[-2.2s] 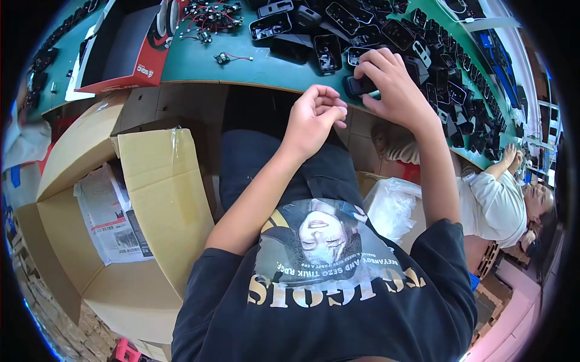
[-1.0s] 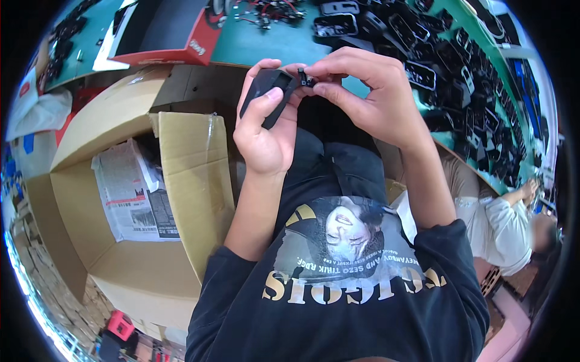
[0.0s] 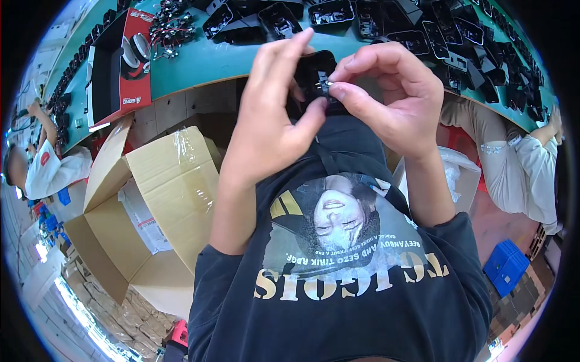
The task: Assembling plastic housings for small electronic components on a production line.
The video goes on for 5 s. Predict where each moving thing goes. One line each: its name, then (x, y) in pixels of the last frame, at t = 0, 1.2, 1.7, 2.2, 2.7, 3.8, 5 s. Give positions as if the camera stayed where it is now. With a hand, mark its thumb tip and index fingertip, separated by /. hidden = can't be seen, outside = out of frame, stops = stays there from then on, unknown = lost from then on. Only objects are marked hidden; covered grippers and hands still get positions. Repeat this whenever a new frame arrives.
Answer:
black plastic housing: (314, 77) (322, 93) (362, 110) (433, 121) (495, 88) hidden hidden
small component with red wire: (324, 86) (360, 105) hidden hidden hidden hidden hidden
black plastic housing: hidden hidden hidden hidden hidden (202, 98) (166, 66)
left hand: (322, 110)/(316, 44) (335, 136)/(302, 46) (369, 155)/(344, 68) (421, 158)/(438, 99) (354, 101)/(362, 88) (221, 92)/(187, 82) (183, 58)/(154, 47)
right hand: (335, 90)/(341, 64) (334, 113)/(341, 60) (362, 127)/(376, 65) (427, 152)/(450, 104) (490, 93)/(506, 82) (194, 46)/(185, 44) (216, 24)/(210, 18)

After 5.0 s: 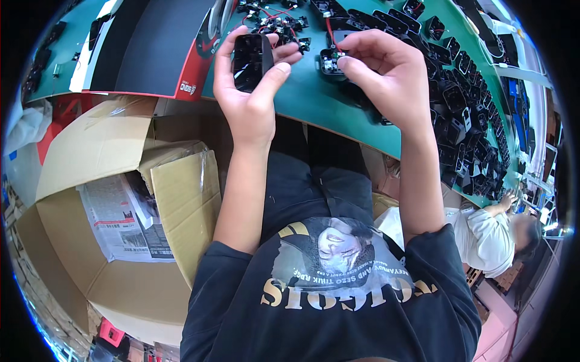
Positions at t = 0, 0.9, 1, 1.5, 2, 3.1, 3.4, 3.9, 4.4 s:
black plastic housing: (252, 62) (365, 183) (377, 197) (386, 194) (381, 190) (423, 197) (417, 215) (499, 155) hidden
small component with red wire: (337, 56) (404, 184) (398, 183) (397, 185) (389, 186) hidden hidden hidden hidden
left hand: (282, 70)/(249, 27) (371, 196)/(382, 168) (378, 192)/(396, 196) (380, 187)/(400, 213) (375, 183)/(396, 195) (402, 217)/(425, 170) (406, 236)/(429, 197) (412, 192)/(425, 184) (354, 135)/(363, 118)
right hand: (344, 64)/(338, 50) (407, 188)/(412, 190) (404, 190)/(408, 190) (400, 192)/(403, 190) (392, 197)/(397, 190) (416, 216)/(415, 193) (414, 227)/(414, 221) (493, 164)/(498, 157) (493, 147)/(497, 151)

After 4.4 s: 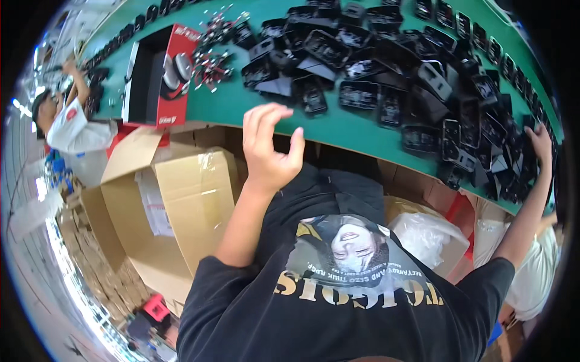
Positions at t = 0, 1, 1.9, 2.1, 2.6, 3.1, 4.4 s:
black plastic housing: hidden (256, 102) (247, 123) (260, 146) (278, 187) (310, 159) (390, 199)
small component with red wire: hidden (247, 47) (239, 128) (249, 158) (282, 226) (310, 191) hidden
left hand: (300, 130)/(295, 113) (270, 99)/(243, 75) (266, 120)/(232, 91) (290, 149)/(255, 121) (299, 208)/(259, 178) (317, 188)/(291, 152) (359, 230)/(393, 157)
right hand: (542, 143)/(548, 149) (247, 47)/(251, 43) (254, 121)/(243, 85) (270, 159)/(271, 134) (307, 219)/(331, 241) (327, 189)/(355, 209) (368, 222)/(426, 185)

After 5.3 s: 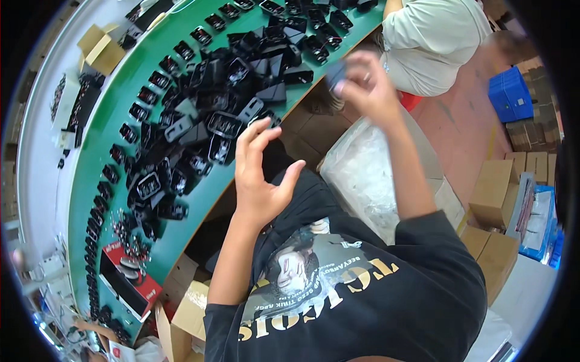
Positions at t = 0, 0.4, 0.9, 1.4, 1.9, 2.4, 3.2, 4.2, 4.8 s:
black plastic housing: hidden hidden (152, 223) (172, 247) (163, 236) (157, 243) (147, 256) (174, 235) (205, 235)
small component with red wire: hidden hidden hidden hidden (142, 220) (135, 223) (147, 259) (190, 204) hidden
left hand: (297, 165)/(280, 138) (251, 186)/(248, 182) (168, 230)/(159, 230) (177, 237)/(175, 242) (165, 231)/(156, 231) (161, 235)/(145, 235) (163, 240)/(136, 265) (201, 240)/(143, 236) (234, 244)/(176, 234)
right hand: (338, 99)/(341, 72) (335, 22)/(342, 8) (353, 12)/(350, 6) (141, 219)/(136, 220) (148, 220)/(138, 218) (143, 222)/(128, 219) (153, 253)/(120, 233) (191, 226)/(165, 176) (234, 232)/(202, 183)

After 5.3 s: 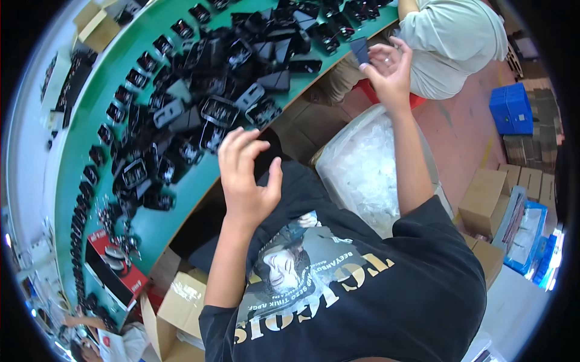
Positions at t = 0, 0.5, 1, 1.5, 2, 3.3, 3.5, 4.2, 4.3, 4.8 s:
black plastic housing: (361, 52) (344, 28) hidden hidden hidden hidden hidden hidden hidden hidden
black plastic housing: (263, 112) (263, 112) (261, 123) (178, 260) (147, 250) (153, 278) (155, 281) (156, 250) (162, 245) (187, 234)
small component with red wire: hidden hidden hidden hidden (123, 213) (169, 269) (169, 274) (181, 220) (187, 216) hidden
left hand: (274, 163)/(265, 143) (255, 165)/(254, 157) (265, 140)/(263, 130) (193, 255)/(189, 251) (157, 233)/(147, 240) (197, 271)/(134, 245) (197, 275)/(134, 246) (203, 247)/(138, 232) (204, 237)/(143, 228) (226, 234)/(174, 213)
right hand: (360, 69)/(381, 42) (358, 37)/(363, 12) (361, 67)/(365, 58) (152, 221)/(144, 224) (130, 212)/(123, 213) (181, 254)/(146, 263) (181, 256)/(147, 271) (178, 242)/(154, 209) (181, 236)/(161, 202) (223, 231)/(188, 191)

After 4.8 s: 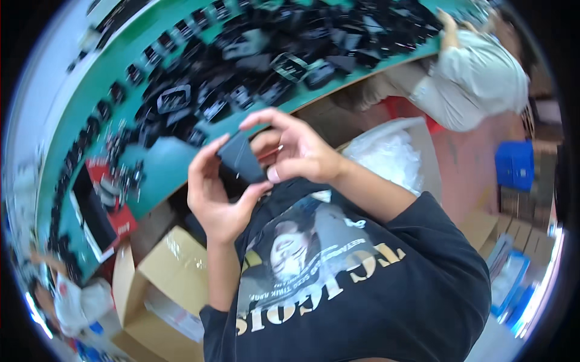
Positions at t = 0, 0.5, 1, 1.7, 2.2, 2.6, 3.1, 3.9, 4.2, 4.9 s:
black plastic housing: (242, 158) outside hidden hidden hidden hidden hidden hidden hidden hidden
black plastic housing: hidden (193, 133) (193, 133) (188, 169) (154, 172) (152, 169) (155, 175) (179, 170) (188, 179) (200, 185)
small component with red wire: hidden hidden hidden hidden (149, 158) (150, 156) (159, 170) (197, 157) (192, 185) (204, 172)
left hand: (269, 180)/(222, 140) (296, 121)/(289, 98) (230, 145)/(224, 139) (207, 166)/(194, 168) (173, 172)/(165, 181) (174, 171)/(165, 181) (180, 179)/(163, 192) (187, 188)/(155, 172) (206, 184)/(167, 184) (210, 187)/(193, 174)
right hand: (272, 173)/(248, 122) (373, 8)/outside (354, 0)/outside (155, 154)/(148, 152) (156, 159)/(144, 154) (157, 156)/(146, 152) (170, 162)/(157, 157) (209, 156)/(187, 134) (210, 176)/(188, 157) (211, 173)/(198, 143)

